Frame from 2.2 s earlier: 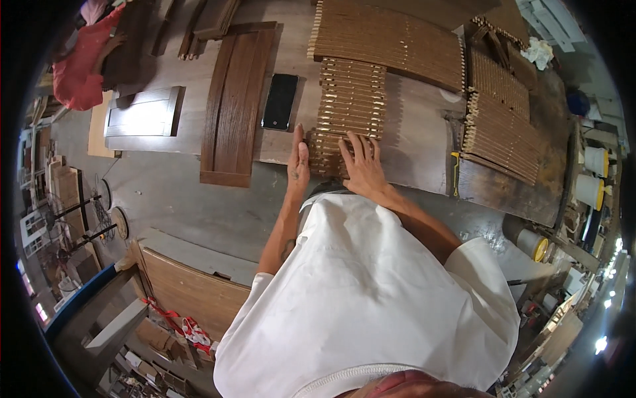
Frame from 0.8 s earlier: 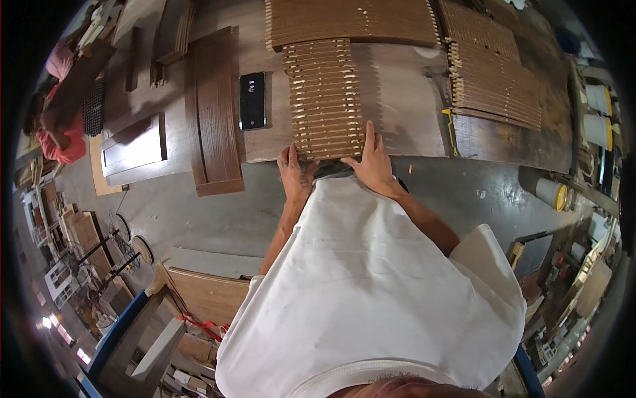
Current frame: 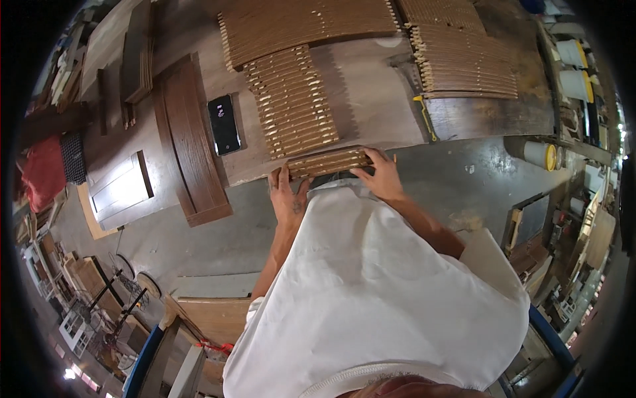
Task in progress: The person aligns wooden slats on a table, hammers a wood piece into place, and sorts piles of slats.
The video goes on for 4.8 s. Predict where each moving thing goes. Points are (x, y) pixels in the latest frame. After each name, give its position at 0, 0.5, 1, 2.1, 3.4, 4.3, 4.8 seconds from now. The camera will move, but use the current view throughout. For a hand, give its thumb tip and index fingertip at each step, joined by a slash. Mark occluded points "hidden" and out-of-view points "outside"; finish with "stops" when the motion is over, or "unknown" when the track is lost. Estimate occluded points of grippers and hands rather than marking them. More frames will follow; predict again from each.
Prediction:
small bunch of short wooden slats: (327, 162) (368, 100) (375, 103) (377, 90) (361, 93) stops
short wooden slat: hidden hidden (379, 79) (362, 81) stops
long wooden rail with dowels: hidden hidden hidden (475, 90) (444, 29) (400, 12) (403, 18)
left hand: (309, 179)/(289, 161) (347, 119)/(332, 108) (359, 116)/(361, 79) (370, 107)/(365, 73) (306, 82)/(284, 71) (341, 105)/(326, 87) (341, 105)/(327, 86)
right hand: (356, 170)/(365, 149) (392, 106)/(398, 90) (412, 126)/(421, 108) (417, 94)/(425, 83) (566, 37)/(541, 9) outside outside

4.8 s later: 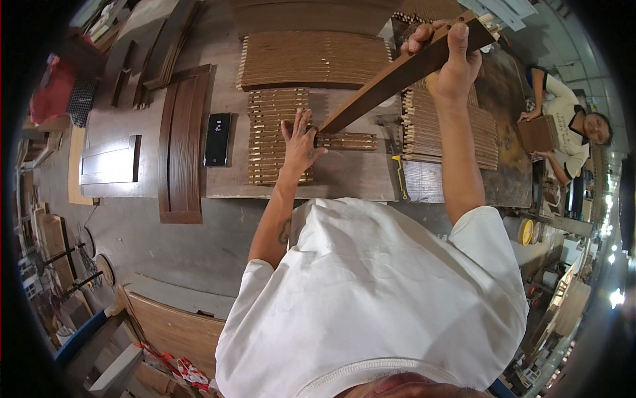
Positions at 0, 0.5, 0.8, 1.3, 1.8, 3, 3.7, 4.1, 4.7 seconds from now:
long wooden rail with dowels: (393, 80) (388, 79) (339, 63) (349, 46) (429, 15) (399, 136) (381, 64) (391, 42) (382, 41)
left hand: (325, 151)/(316, 131) (325, 152)/(316, 130) (321, 152)/(310, 129) (322, 142)/(309, 106) (323, 88)/(302, 58) (415, 114)/(428, 93) (260, 164)/(259, 164) (280, 154)/(278, 154) (205, 62)/(242, 33)
right hand: (465, 35)/(436, 27) (437, 33)/(411, 29) (339, 36)/(332, 30) (330, 55)/(329, 43) (348, 23)/(334, 4) (469, 13)/(449, 14) (405, 4)/(392, 12) (374, 24)/(376, 27) outside

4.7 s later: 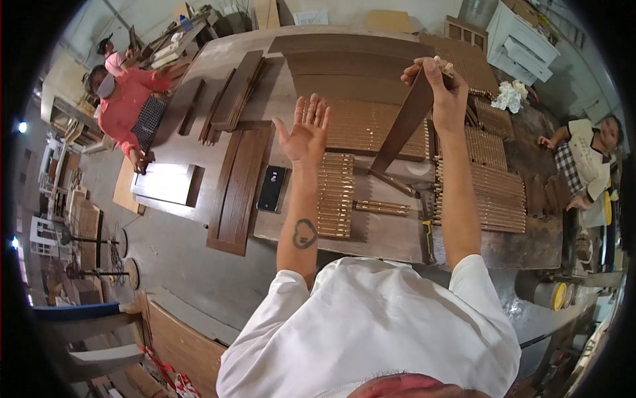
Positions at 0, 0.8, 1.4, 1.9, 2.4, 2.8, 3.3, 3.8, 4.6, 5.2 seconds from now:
long wooden rail with dowels: (409, 117) (427, 101) (407, 118) (403, 125) (405, 117) (404, 127) (406, 132) (408, 132) (398, 127) (396, 114)
wide dark wooden panel: (350, 88) (350, 88) (350, 88) (350, 88) (350, 88) (452, 94) (452, 144) (421, 130) (397, 127) (433, 134)
left hand: (274, 118)/(305, 99) (410, 137)/(400, 97) (411, 156)/(395, 158) (408, 161)/(401, 152) (434, 133)/(423, 105) (437, 121)/(429, 99) (424, 108)/(422, 102) (415, 101)/(416, 92) (391, 98)/(381, 79) (419, 116)/(412, 103)
right hand: (429, 64)/(416, 65) (453, 33)/(440, 39) (404, 63)/(402, 75) (419, 91)/(400, 90) (402, 59)/(399, 45) (464, 113)/(465, 103) (421, 178)/(424, 170) (410, 178)/(413, 167) (406, 178)/(405, 168) (442, 141)/(439, 118)

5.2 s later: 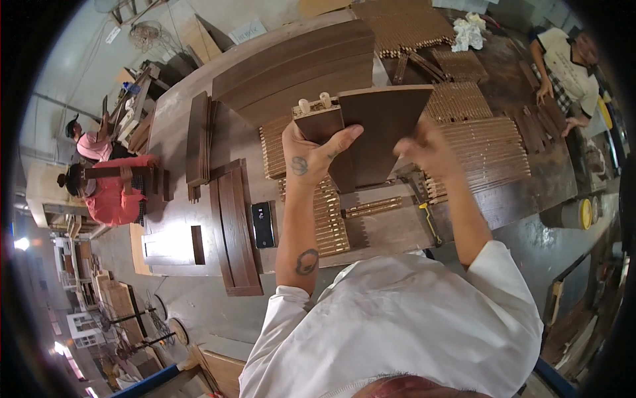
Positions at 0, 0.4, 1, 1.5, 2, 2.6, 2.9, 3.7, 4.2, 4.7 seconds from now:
short wooden slat: (370, 187) (370, 187) (370, 187) (370, 187) (370, 187) (370, 187) (370, 187) (370, 187) (408, 217) (430, 207)
long wooden rail with dowels: (327, 139) (327, 142) (325, 143) (332, 151) (328, 162) (334, 156) (331, 159) (280, 157) (271, 204) (281, 188)
wide dark wooden panel: (383, 134) (365, 144) (364, 136) (372, 131) (375, 152) (379, 156) (375, 160) (293, 124) (265, 219) (283, 188)
hammer with yellow and black handle: (423, 207) (423, 207) (423, 207) (423, 207) (413, 184) (526, 272) (505, 235) (479, 197) (471, 231) (476, 216)
left hand: (354, 130)/(341, 117) (359, 144)/(345, 126) (356, 142)/(334, 123) (342, 105)/(303, 72) (354, 121)/(329, 91) (349, 123)/(330, 113) (351, 123)/(334, 117) (225, 124)/(217, 108) (113, 206)/(121, 202) (118, 185)/(122, 175)
right hand: (393, 144)/(384, 113) (384, 79)/(385, 79) (386, 73)/(383, 69) (388, 126)/(384, 103) (410, 183)/(415, 176) (427, 44)/(448, 71) (378, 70)/(418, 89) (482, 118)/(474, 131) (484, 217)/(491, 219) (461, 206)/(469, 185)

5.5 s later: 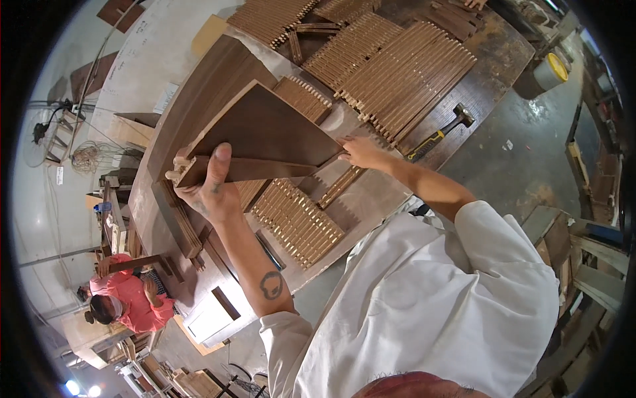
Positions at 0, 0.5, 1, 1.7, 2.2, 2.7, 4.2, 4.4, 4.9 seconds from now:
long wooden rail with dowels: (248, 169) (242, 166) (222, 166) (202, 167) (183, 163) (240, 142) (222, 133) (218, 126) (208, 140)
wide dark wooden panel: (273, 134) (279, 132) (253, 147) (243, 143) (204, 133) (266, 108) (249, 118) (245, 117) (232, 116)
hammer with yellow and black handle: (439, 134) (439, 134) (439, 134) (439, 134) (438, 136) (437, 139) (119, 192) (125, 167) (107, 191)
left hand: (221, 151)/(195, 140) (229, 145)/(204, 142) (236, 142)/(212, 141) (194, 118)/(169, 140) (187, 141)/(172, 159) (219, 117)/(209, 114) (237, 115)/(215, 110) (221, 111)/(207, 98) (222, 125)/(201, 113)
right hand: (341, 158)/(342, 145) (336, 158)/(335, 141) (211, 89)/(214, 82) (236, 81)/(225, 64) (241, 86)/(236, 89) (434, 94)/(457, 92) (189, 44)/(229, 28) (180, 37)/(221, 20) (173, 60)/(218, 27)

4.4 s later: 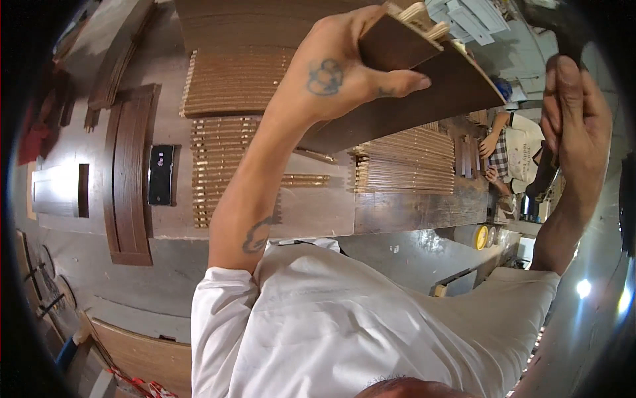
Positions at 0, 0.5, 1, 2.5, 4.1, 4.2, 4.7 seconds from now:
short wooden slat: (314, 155) (314, 155) (314, 155) (291, 149) (321, 163) (321, 163) hidden
long wooden rail with dowels: (383, 60) (358, 50) (360, 53) (335, 82) (295, 89) (287, 89) (284, 122)
wide dark wooden panel: (422, 101) (419, 84) (419, 91) (347, 94) (364, 102) (355, 105) (390, 139)
hammer with yellow and black handle: (563, 95) hidden (537, 78) (398, 218) stops
left hand: (432, 77)/(410, 37) (405, 75)/(388, 31) (408, 83)/(389, 44) (382, 80)/(363, 56) (331, 138)/(317, 121) (322, 144)/(311, 129) (318, 152)/(305, 124)
right hand: (533, 64)/(523, 83) (518, 54)/(518, 79) (521, 77)/(516, 85) (308, 151)/(314, 143) (347, 142)/(346, 129) (421, 137)/(408, 129) (438, 141)/(415, 150)

